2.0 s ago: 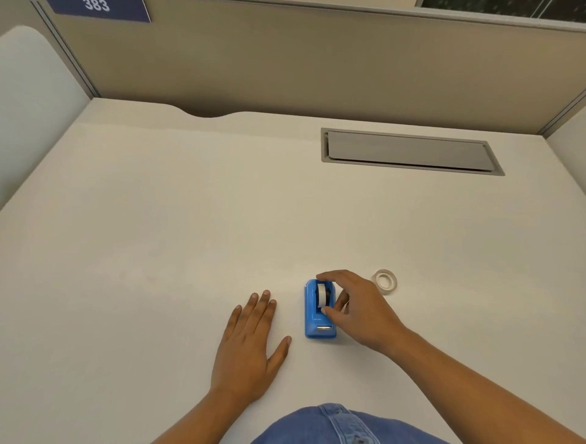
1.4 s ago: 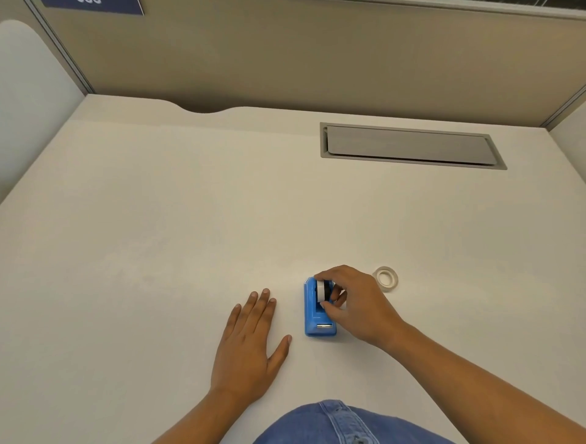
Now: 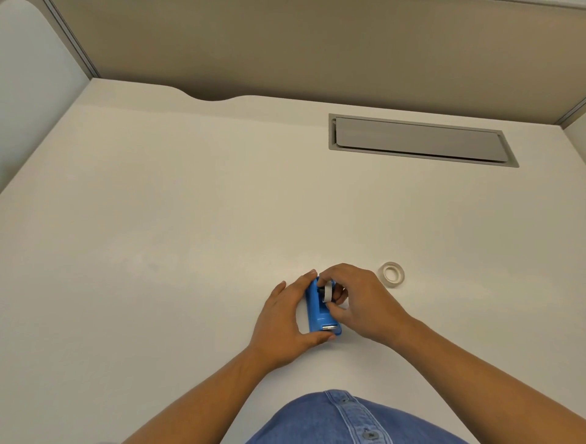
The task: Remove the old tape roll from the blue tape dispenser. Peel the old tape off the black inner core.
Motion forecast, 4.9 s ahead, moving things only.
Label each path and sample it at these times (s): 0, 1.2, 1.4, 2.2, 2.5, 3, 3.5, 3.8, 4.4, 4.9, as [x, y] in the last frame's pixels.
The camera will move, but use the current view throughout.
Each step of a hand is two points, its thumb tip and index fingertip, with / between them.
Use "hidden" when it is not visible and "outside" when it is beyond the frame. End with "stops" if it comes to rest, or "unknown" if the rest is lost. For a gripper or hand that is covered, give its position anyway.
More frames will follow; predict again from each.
white tape roll: [328, 292] [336, 299] [343, 308] [357, 353] [360, 352] [357, 357] [358, 363] [354, 366] [371, 373] [377, 366]
black inner core: [323, 292] [330, 300] [335, 308] [347, 340] [349, 344] [345, 350] [346, 357] [359, 369] [355, 354] [355, 350]
left hand: [338, 330]/[316, 270] [339, 334]/[316, 268] [340, 325]/[315, 269] [354, 349]/[349, 330] [352, 354]/[351, 330] [347, 356]/[348, 338] [355, 370]/[341, 336] [357, 367]/[350, 346] [351, 368]/[350, 332] [367, 370]/[359, 334]
right hand: [331, 304]/[318, 287] [329, 312]/[320, 295] [329, 321]/[324, 303] [345, 373]/[347, 308] [344, 368]/[346, 327] [345, 372]/[348, 333] [349, 378]/[346, 331] [349, 379]/[345, 355] [361, 356]/[363, 338] [362, 348]/[360, 337]

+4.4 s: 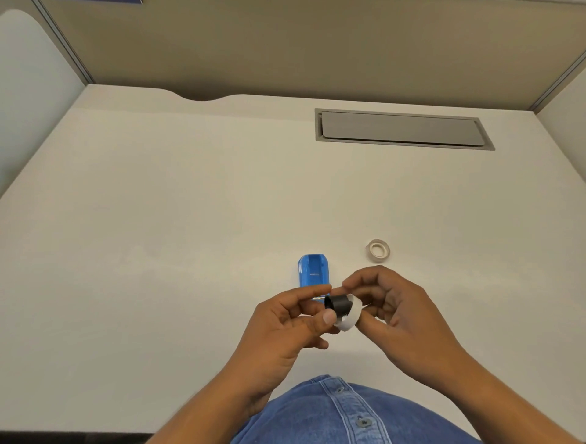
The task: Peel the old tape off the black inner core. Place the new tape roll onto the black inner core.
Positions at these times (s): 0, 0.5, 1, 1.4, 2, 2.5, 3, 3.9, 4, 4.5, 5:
white tape roll: [350, 312] [356, 306] [366, 273] [367, 271] [371, 276] [360, 271] stops
clear beige tape roll: [377, 250] [377, 250] [377, 250] [377, 250] [377, 250] [377, 250] [377, 250] [380, 245] [375, 248] [354, 303] [335, 309]
black inner core: [338, 305] [338, 300] [330, 298] [329, 302] [327, 302] [326, 304] [327, 302] [319, 305] [318, 305] [328, 309] [329, 308]
left hand: [334, 313]/[333, 288] [347, 315]/[341, 287] [331, 308]/[329, 287] [332, 312]/[330, 289] [329, 312]/[328, 291] [328, 312]/[328, 291] [328, 311]/[329, 291] [320, 315]/[321, 294] [319, 317]/[320, 295] [328, 322]/[323, 299] [331, 323]/[330, 295]
right hand: [344, 308]/[343, 289] [345, 302]/[342, 289] [370, 278]/[375, 268] [372, 277]/[374, 272] [375, 277]/[378, 274] [369, 275]/[368, 275] [382, 265]/[381, 262] [371, 247]/[382, 238] [367, 251]/[377, 242] [350, 324]/[351, 288] [339, 330]/[334, 289]

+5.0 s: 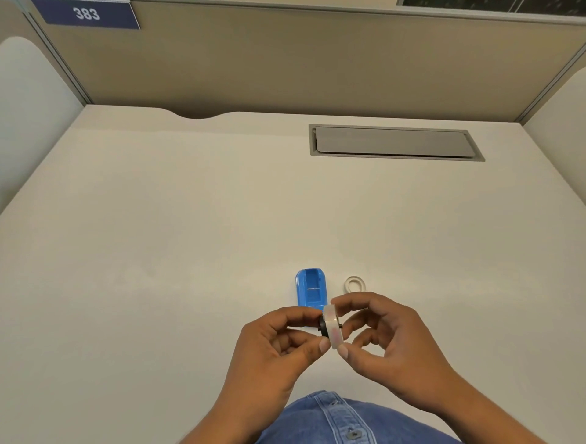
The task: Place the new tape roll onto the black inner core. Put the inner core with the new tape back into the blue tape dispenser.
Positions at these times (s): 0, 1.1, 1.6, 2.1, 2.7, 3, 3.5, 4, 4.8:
clear beige tape roll: [332, 326] [321, 311] [315, 287] [314, 279] [316, 288] [315, 287] [315, 276] stops
black inner core: [326, 326] [321, 311] [310, 287] [310, 279] [311, 286] [310, 286] [310, 275] [312, 275] [315, 279]
left hand: [329, 341]/[327, 312] [312, 314]/[318, 303] [304, 288]/[310, 282] [305, 280]/[308, 273] [309, 293]/[301, 268] [323, 324]/[303, 268] [320, 311]/[305, 264] stops
right hand: [336, 347]/[331, 306] [331, 313]/[331, 311] [323, 289]/[319, 286] [324, 282]/[319, 278] [326, 291]/[322, 272] [316, 304]/[313, 268] [314, 287]/[311, 260] [312, 285]/[308, 265] [312, 290]/[310, 266]

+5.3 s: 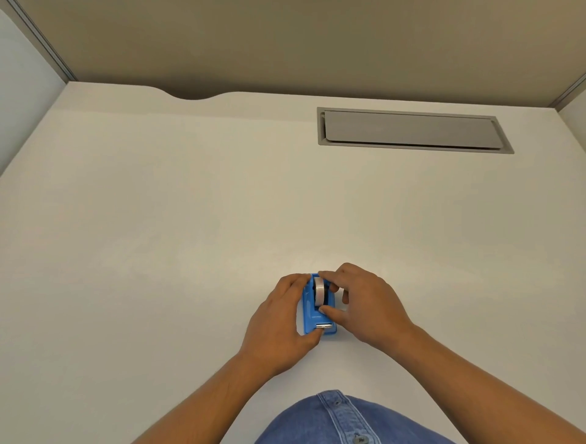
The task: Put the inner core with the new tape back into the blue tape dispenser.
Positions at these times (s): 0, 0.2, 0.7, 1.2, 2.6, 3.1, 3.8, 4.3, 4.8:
left hand: [328, 327]/[311, 272] [326, 326]/[310, 270] [316, 300]/[322, 283] [310, 291]/[319, 289] [321, 299]/[321, 272] [322, 336]/[317, 264] [326, 333]/[312, 263] [337, 333]/[311, 262] [330, 335]/[312, 267]
right hand: [317, 306]/[318, 270] [318, 307]/[319, 268] [318, 307]/[316, 277] [318, 299]/[314, 274] [329, 291]/[328, 294] [333, 326]/[329, 324] [329, 356]/[337, 357] [328, 353]/[332, 347] [328, 337]/[337, 328]

